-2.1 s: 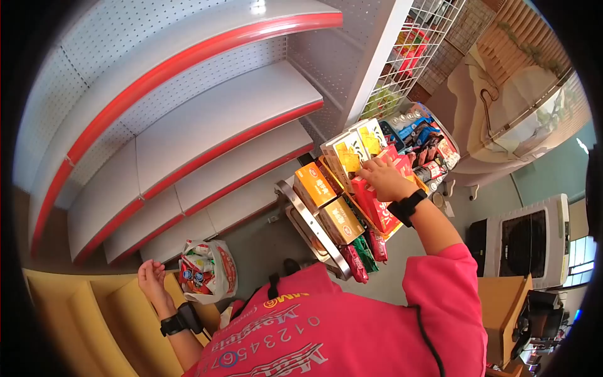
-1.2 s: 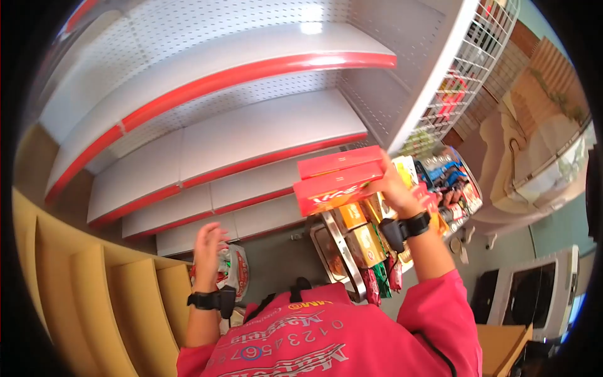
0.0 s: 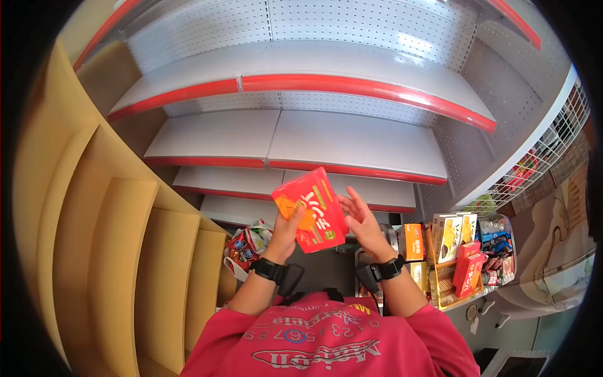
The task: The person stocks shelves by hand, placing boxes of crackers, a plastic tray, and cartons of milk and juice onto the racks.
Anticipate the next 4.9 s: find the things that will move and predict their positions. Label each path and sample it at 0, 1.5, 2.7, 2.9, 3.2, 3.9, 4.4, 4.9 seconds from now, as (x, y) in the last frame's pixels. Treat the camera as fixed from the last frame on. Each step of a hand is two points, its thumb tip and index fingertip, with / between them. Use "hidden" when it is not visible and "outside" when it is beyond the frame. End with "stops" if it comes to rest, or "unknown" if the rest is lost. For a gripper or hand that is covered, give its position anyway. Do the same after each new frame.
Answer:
pair of red cracker boxes: (311, 209) (343, 214) (315, 217) (313, 216) (313, 218) (308, 220) (283, 225) (219, 210)
pair of red cracker boxes: (468, 270) (468, 270) (471, 267) (475, 273) (475, 278) (484, 263) (496, 199) (422, 87)
left hand: (300, 207)/(299, 195) (334, 223)/(309, 190) (303, 220)/(281, 195) (300, 218)/(278, 195) (302, 221)/(278, 197) (302, 226)/(272, 202) (278, 232)/(244, 213) (215, 218)/(187, 207)
right hand: (342, 218)/(349, 188) (360, 239)/(370, 209) (474, 260)/(475, 245) (480, 265)/(481, 251) (485, 275)/(482, 263) (493, 267)/(501, 252) (500, 228)/(513, 201) (439, 116)/(454, 101)

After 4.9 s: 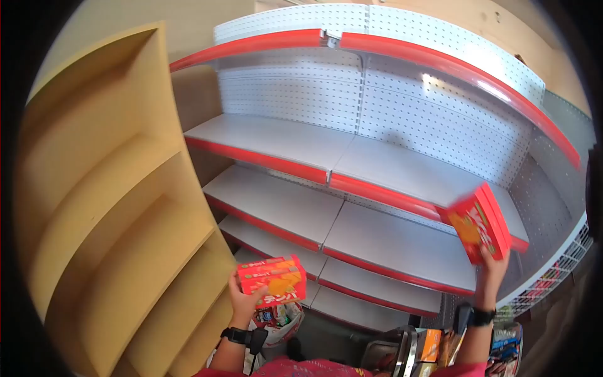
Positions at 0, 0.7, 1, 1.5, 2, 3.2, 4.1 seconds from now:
pair of red cracker boxes: (271, 281) (299, 147) (349, 137) (363, 150) (361, 150) hidden (360, 151)
pair of red cracker boxes: (479, 224) (413, 151) (422, 159) (423, 157) (424, 155) (418, 148) (422, 155)
left hand: (266, 287)/(240, 266) (282, 157)/(257, 139) (342, 136)/(322, 119) (353, 147)/(337, 127) (354, 155)/(342, 129) unknown
right hand: (484, 247)/(499, 232) (429, 167)/(446, 158) (437, 178)/(449, 166) (436, 180)/(448, 164) (434, 188)/(446, 166) (426, 168)/(428, 141) (428, 182)/(434, 166)

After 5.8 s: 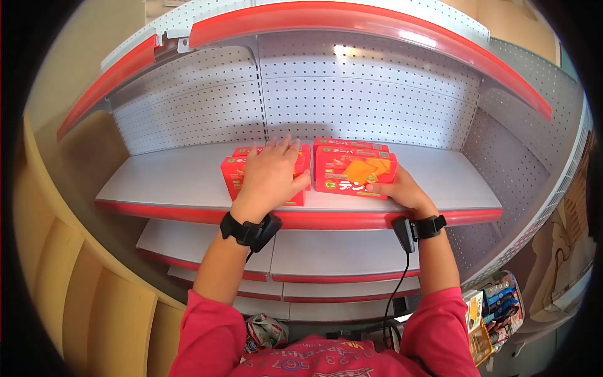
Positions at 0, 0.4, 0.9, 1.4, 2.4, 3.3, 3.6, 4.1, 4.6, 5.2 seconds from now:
pair of red cracker boxes: (266, 174) (270, 174) (269, 174) (269, 174) (274, 170) (286, 163) (287, 162) (292, 162) (318, 153) (334, 144)
pair of red cracker boxes: (354, 169) (355, 169) (355, 169) (355, 169) (363, 174) (368, 181) (367, 180) (349, 180) (345, 181) (342, 179)
left hand: (302, 172)/(295, 141) (313, 171)/(303, 141) (311, 172)/(306, 145) (311, 173)/(308, 144) (289, 174)/(275, 142) (301, 167)/(287, 135) (302, 165)/(286, 136) (270, 130)/(259, 127) (279, 142)/(297, 144) (293, 133)/(309, 140)
right hand: (369, 188)/(372, 161) (368, 188)/(373, 161) (368, 188)/(372, 161) (368, 187)/(370, 163) (382, 186)/(386, 161) (391, 196)/(389, 163) (390, 195)/(387, 162) (368, 193)/(369, 164) (361, 194)/(361, 161) (394, 136)/(372, 148)

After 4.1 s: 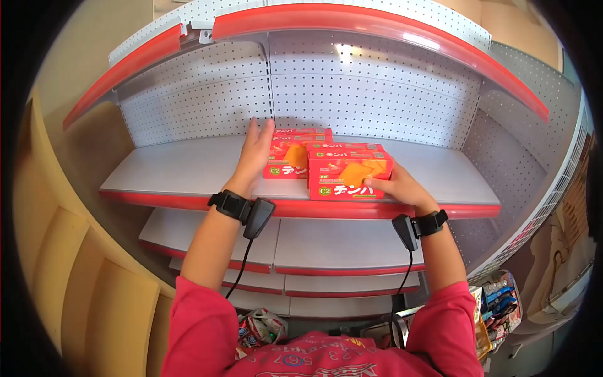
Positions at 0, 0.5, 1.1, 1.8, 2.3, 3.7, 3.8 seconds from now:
pair of red cracker boxes: (295, 154) (318, 145) (332, 137) (337, 139) stops
pair of red cracker boxes: (349, 172) (342, 172) stops
left hand: (275, 122)/(265, 121) (284, 134)/(301, 137) (297, 125)/(311, 133) (298, 131)/(318, 137) (299, 132)/(315, 136) stops
right hand: (366, 184)/(368, 157) (360, 184)/(361, 154) (392, 131)/(372, 143) (391, 135)/(360, 142) (392, 135)/(361, 142) (392, 134)/(362, 145) (396, 134)/(369, 144)

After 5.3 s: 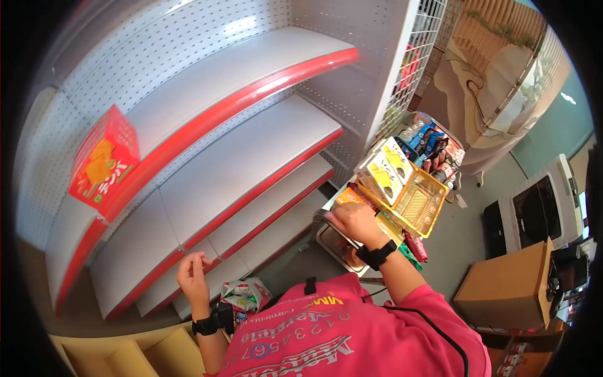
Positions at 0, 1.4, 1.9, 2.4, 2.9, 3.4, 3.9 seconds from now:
pair of white and yellow cracker boxes: (380, 177) (381, 180) (399, 174) (414, 166) (381, 188) (351, 231) (320, 234)
pair of white and yellow cracker boxes: (397, 160) (397, 160) (397, 160) (397, 160) (397, 160) (397, 160) (384, 160)
left hand: (197, 256)/(202, 254) (303, 260)/(304, 259) (299, 255)/(300, 253) (309, 247)/(310, 246) (333, 241)/(319, 224) (327, 240)/(305, 226) (293, 245)/(278, 237)
right hand: (332, 217)/(344, 219) (374, 171)/(362, 166) (401, 168)/(390, 160) (428, 167)/(427, 147) (399, 183)/(389, 167) (372, 200)/(362, 193) (387, 144)/(378, 138)

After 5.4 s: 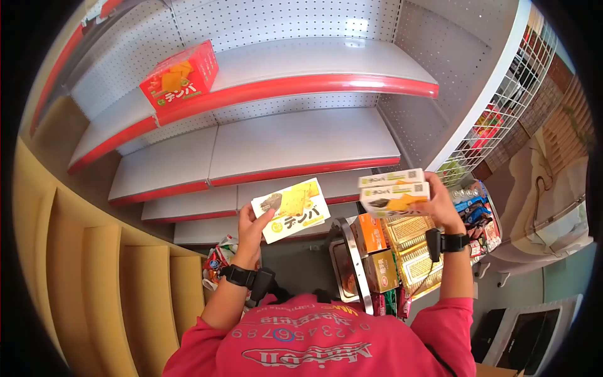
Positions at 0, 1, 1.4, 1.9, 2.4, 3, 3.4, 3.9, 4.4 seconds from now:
pair of white and yellow cracker boxes: (291, 210) (230, 208) (249, 166) (278, 61) (277, 18) (280, 18) (281, 24) (278, 23) (274, 26)
pair of white and yellow cracker boxes: (394, 193) (205, 178) (166, 156) (242, 72) (264, 30) (262, 27) (261, 28) (260, 27) (263, 36)
left hand: (271, 211)/(260, 203) (224, 199)/(219, 195) (221, 178)/(212, 156) (236, 80)/(242, 59) (263, 48)/(240, 19) (268, 58)/(253, 19) (269, 62)/(251, 34) (270, 57)/(245, 32) (232, 47)/(214, 21)
right hand: (413, 205)/(416, 178) (276, 188)/(268, 190) (283, 182)/(282, 175) (346, 93)/(336, 84) (313, 36)/(315, 31) (299, 43)/(322, 19) (300, 51)/(322, 21) (296, 48)/(320, 24) (294, 49)/(314, 25)

